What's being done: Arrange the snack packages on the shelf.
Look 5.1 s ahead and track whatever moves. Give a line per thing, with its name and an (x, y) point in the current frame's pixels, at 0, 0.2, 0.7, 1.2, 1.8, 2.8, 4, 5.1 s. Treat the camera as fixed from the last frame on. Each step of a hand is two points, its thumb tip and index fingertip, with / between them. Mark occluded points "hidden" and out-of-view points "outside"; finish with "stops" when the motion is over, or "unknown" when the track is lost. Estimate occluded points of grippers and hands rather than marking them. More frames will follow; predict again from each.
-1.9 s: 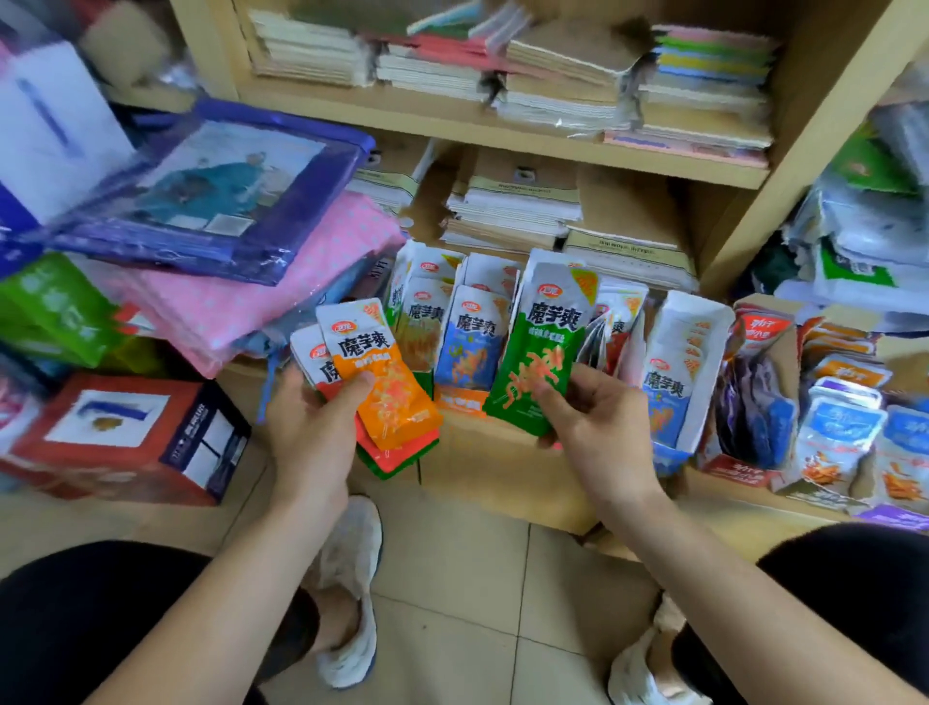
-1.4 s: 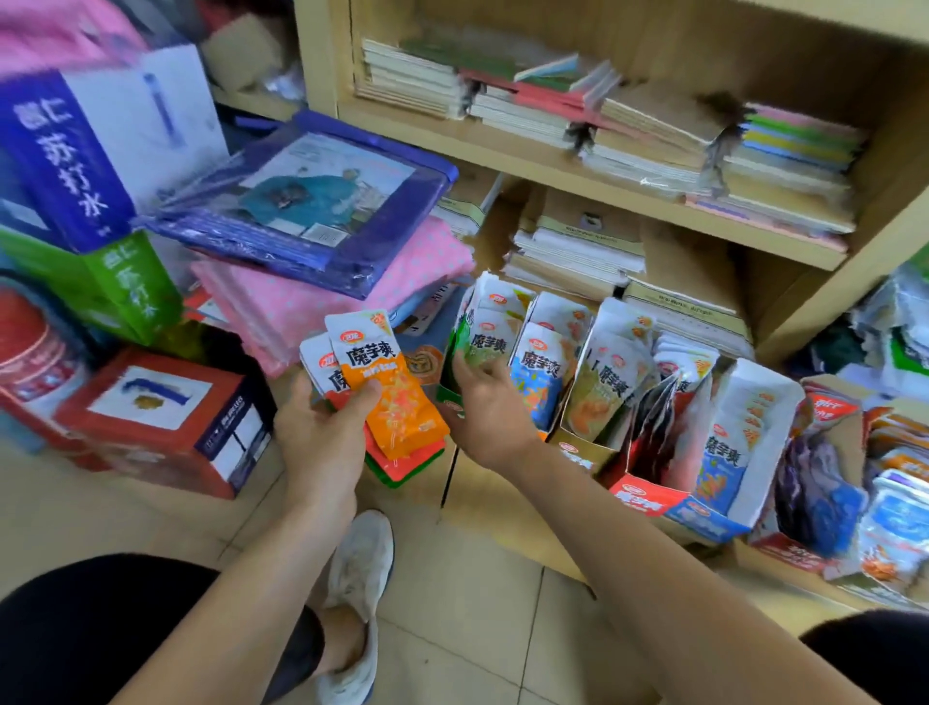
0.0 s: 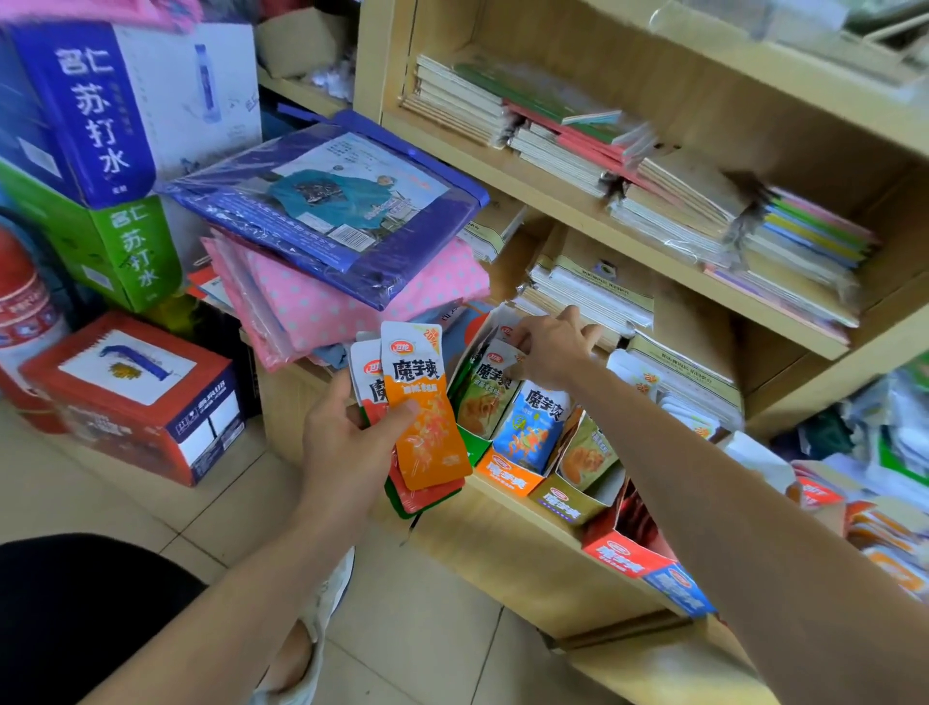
green snack packet: (473, 363) (469, 362) (492, 378) stops
olive-yellow snack packet: (489, 390) (489, 390) hidden hidden hidden hidden (503, 370) (627, 586)
orange snack packet: (422, 404) (423, 403) (409, 403) (417, 411) (417, 409) (453, 330) (442, 328) (598, 529)
left hand: (413, 405)/(396, 372) (412, 404)/(396, 374) (408, 398)/(387, 374) (414, 406)/(392, 378) (409, 407)/(391, 378) (443, 331)/(442, 269) (434, 326)/(427, 269) (593, 540)/(604, 500)
right hand: (499, 369)/(512, 345) (511, 353)/(516, 341) (496, 432)/(491, 422) (490, 413)/(496, 378) (483, 420)/(488, 383) (534, 361)/(520, 355) (524, 360)/(544, 402) (658, 554)/(640, 538)

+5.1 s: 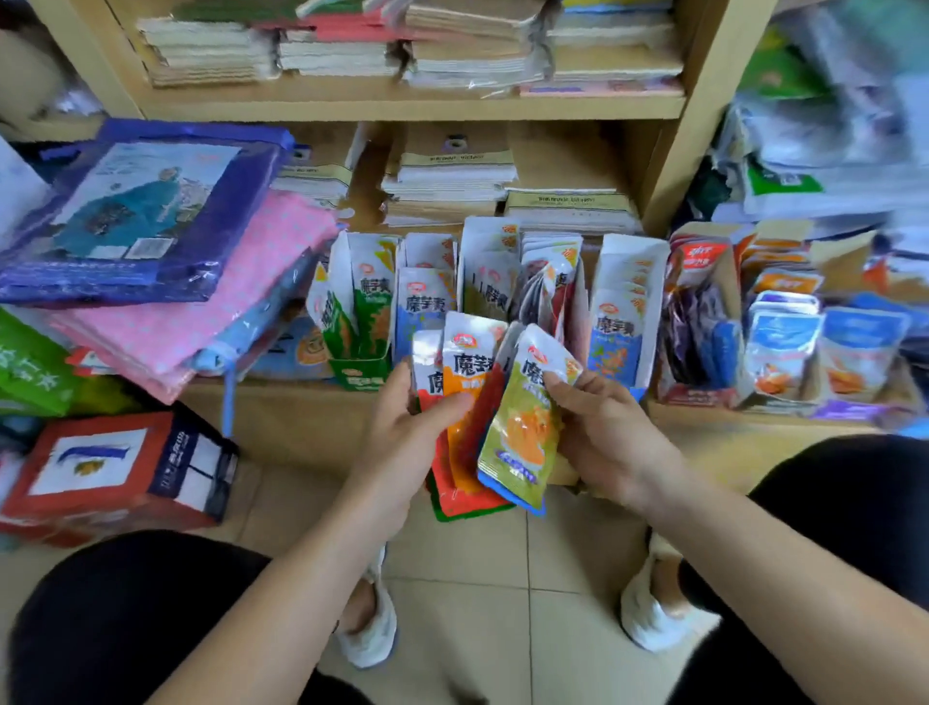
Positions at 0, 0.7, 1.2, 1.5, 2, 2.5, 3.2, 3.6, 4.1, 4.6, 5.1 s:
olive-yellow snack packet: (525, 417) (541, 431) (447, 325) (491, 294) stops
orange snack packet: (467, 385) (516, 406) (548, 421) (570, 421) (559, 425) (531, 429) (599, 408) (649, 393) (657, 392) (592, 382) (526, 404)
red snack packet: hidden hidden (528, 437) (550, 432) (537, 437) (519, 421) (578, 413) (549, 306) (569, 330) hidden hidden
red snack packet: hidden hidden hidden hidden (575, 426) (559, 437) (615, 432) (666, 416) (674, 418) (607, 422) (589, 483)
blue snack packet: hidden (583, 466) (596, 437) (622, 434) (626, 441) (620, 438) (684, 434) (745, 421) (752, 420) (686, 414) (608, 414)
left hand: (467, 397)/(462, 360) (518, 433)/(527, 411) (428, 335)/(433, 353) (487, 313)/(486, 298) (566, 425)/(545, 388) (528, 416)/(527, 404) (556, 390)/(575, 380) (522, 307)/(521, 296) (558, 331)/(542, 338) (618, 415)/(615, 395) (555, 408)/(547, 382)
right hand: (542, 379)/(520, 373) (559, 431)/(546, 405) (572, 429)/(579, 399) (597, 424)/(602, 394) (597, 429)/(586, 408) (589, 431)/(580, 412) (647, 426)/(642, 406) (700, 407)/(703, 390) (707, 409)/(715, 391) (650, 404)/(639, 385) (591, 408)/(595, 386)

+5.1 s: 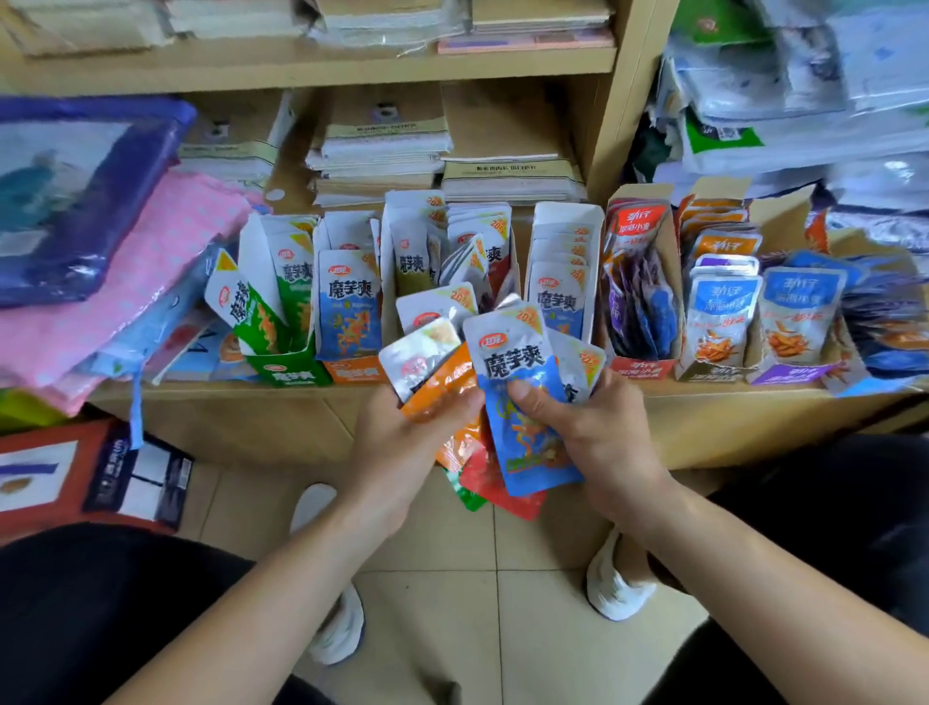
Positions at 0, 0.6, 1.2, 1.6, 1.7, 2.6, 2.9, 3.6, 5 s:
orange snack packet: (447, 392) (339, 419) (320, 425) (334, 424) (340, 424) (416, 371) (419, 371) (462, 401) (325, 250)
red snack packet: (515, 472) (546, 358) (497, 290) hidden hidden hidden hidden hidden hidden
blue snack packet: (523, 400) (401, 404) (378, 402) (393, 402) (402, 406) (545, 294) (548, 315) stops
green snack packet: hidden (358, 438) (340, 442) (352, 440) (361, 442) (408, 420) (410, 419) (448, 434) (288, 385)
red snack packet: (438, 311) (327, 317) (297, 317) (314, 315) (326, 314) (372, 296) (375, 295) (384, 336) (141, 331)
left hand: (478, 395)/(470, 368) (374, 388)/(363, 362) (360, 385)/(339, 363) (366, 388)/(352, 363) (373, 392)/(362, 366) (410, 375)/(395, 346) (413, 373)/(400, 345) (397, 373)/(394, 359) (174, 352)/(172, 351)
right hand: (513, 393)/(523, 368) (566, 287)/(571, 336) (504, 302)/(496, 301) (478, 355)/(484, 332) (438, 396)/(453, 364) (543, 334)/(546, 324) (520, 395)/(516, 337) (486, 378)/(488, 377) (311, 245)/(340, 236)

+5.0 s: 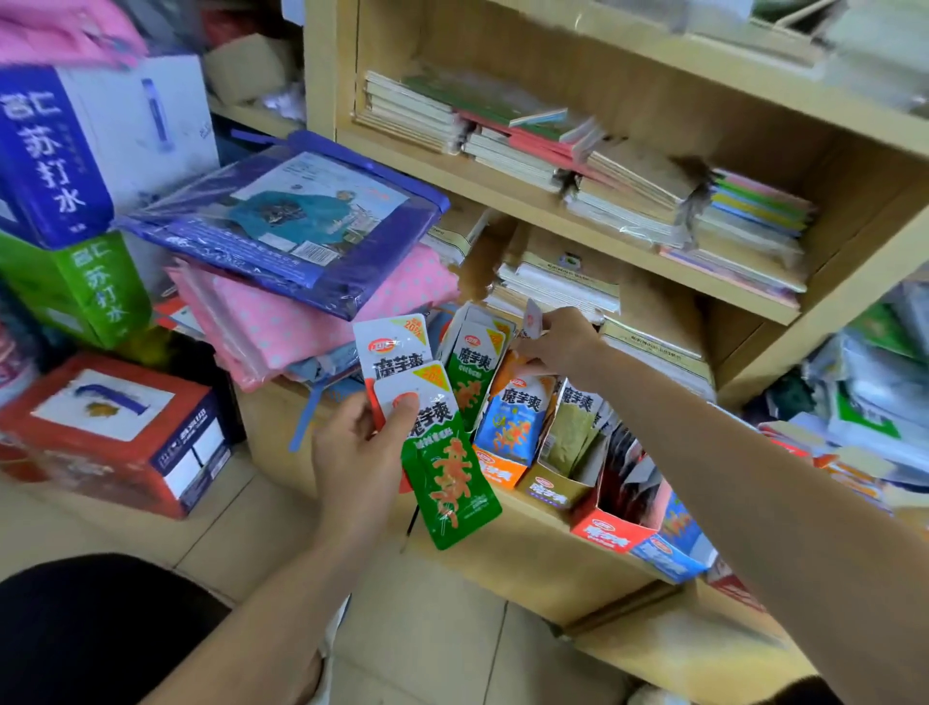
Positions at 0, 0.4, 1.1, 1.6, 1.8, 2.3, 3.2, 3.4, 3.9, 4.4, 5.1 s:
green snack packet: (440, 455) (452, 453) (488, 360) (471, 363) (471, 363) (471, 363) (471, 363) (471, 363) hidden hidden hidden
red snack packet: (395, 371) (403, 371) (377, 386) (426, 394) (483, 411) (793, 428) hidden hidden hidden hidden hidden
left hand: (408, 398)/(408, 397) (426, 399)/(424, 393) (381, 389)/(381, 389) (423, 407)/(428, 389) (469, 431)/(481, 405) (650, 519)/(632, 445) (611, 379)/(640, 368) (596, 396)/(634, 374) (581, 418)/(611, 395) (538, 416)/(552, 352) (508, 423)/(512, 402)
right hand: (512, 349)/(528, 349) (504, 352)/(523, 325) (516, 333)/(528, 336) (469, 435)/(470, 410) (497, 428)/(499, 413) (807, 441)/(793, 462) (616, 492)/(650, 407) (610, 475)/(628, 409) (646, 463)/(650, 435) (579, 460)/(592, 394) (551, 446)/(563, 381)

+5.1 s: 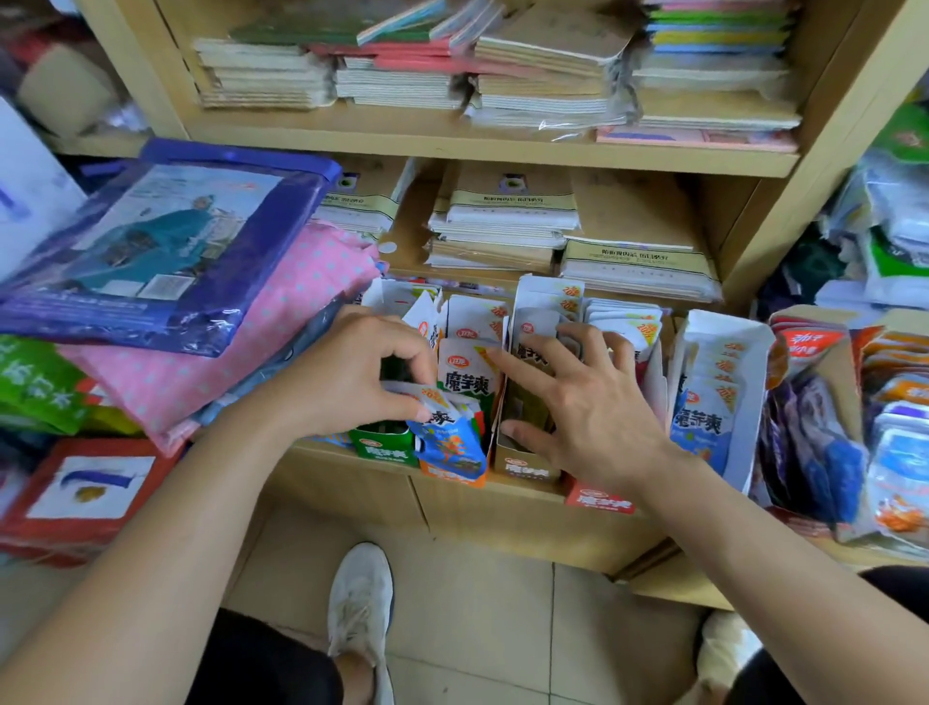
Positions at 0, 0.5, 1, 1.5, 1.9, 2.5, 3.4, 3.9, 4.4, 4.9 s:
bunch of blue, green and red snack packets: (443, 429) (441, 444) (427, 441) (421, 414) (489, 515) (538, 613) (581, 612) (572, 588) (563, 571) (568, 570)
green snack packet: (467, 381) (467, 381) (467, 381) (467, 381) (467, 381) (467, 381) (467, 381) (452, 418) (430, 437) (460, 403)
left hand: (435, 418)/(425, 397) (406, 434)/(398, 427) (360, 415)/(349, 415) (355, 370)/(326, 367) (431, 467)/(406, 454) (486, 554)/(487, 518) (477, 410)/(474, 365) (452, 396)/(452, 397) (435, 450)/(445, 437) (487, 421)/(480, 334)
right hand: (505, 424)/(501, 342) (525, 408)/(518, 348) (528, 412)/(515, 351) (535, 420)/(542, 371) (491, 547)/(488, 484) (555, 638)/(547, 578) (573, 612)/(552, 547) (569, 589)/(550, 552) (562, 573)/(549, 543) (564, 575)/(553, 540)

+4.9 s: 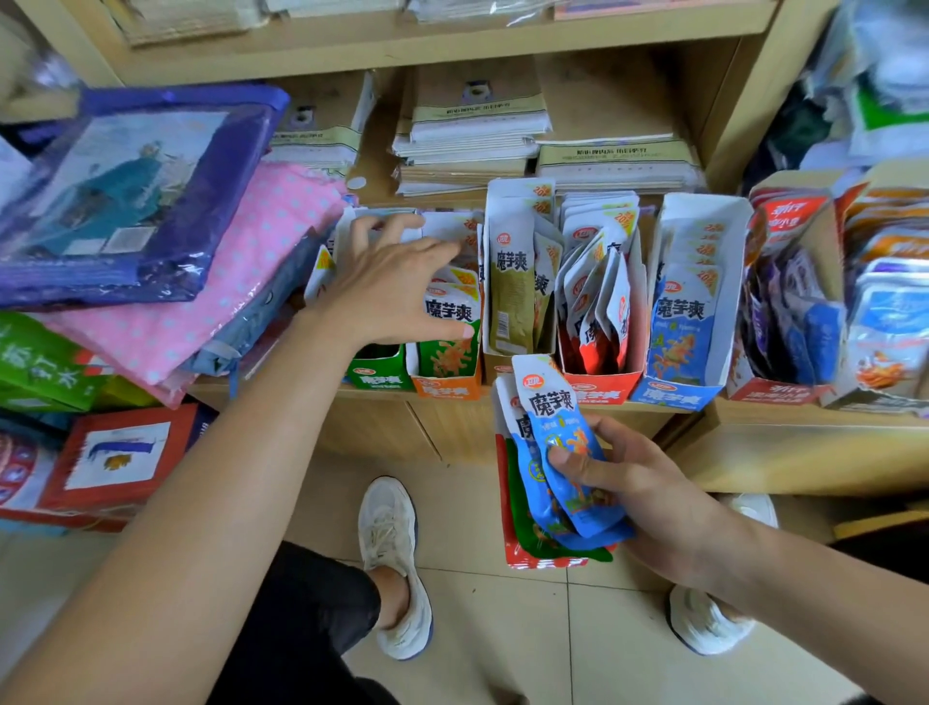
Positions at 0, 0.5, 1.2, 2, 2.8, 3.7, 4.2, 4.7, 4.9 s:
bunch of blue, green and red snack packets: (559, 458) (558, 456) (558, 459) (570, 486) (559, 468) (600, 482) (741, 496) (785, 459) (799, 450)
green snack packet: (447, 327) (439, 334) (508, 412) (562, 457) (553, 438) (590, 444) (731, 459) (769, 422) (780, 415)
red snack packet: (454, 284) (454, 284) (454, 284) (454, 284) (414, 344) (429, 354) (556, 276) (686, 311) (672, 329)
left hand: (469, 334)/(454, 251) (450, 335)/(448, 306) (499, 393)/(489, 356) (452, 307)/(445, 277) (392, 331)/(407, 323) (370, 243)/(375, 221) (448, 210)/(449, 237) (630, 221)/(612, 241) (604, 246)/(599, 263)
right hand: (551, 458)/(543, 434) (549, 456)/(542, 430) (554, 421)/(532, 401) (559, 468)/(551, 430) (548, 449)/(544, 419) (588, 463)/(578, 434) (742, 479)/(728, 449) (789, 446)/(779, 415) (805, 436)/(798, 404)

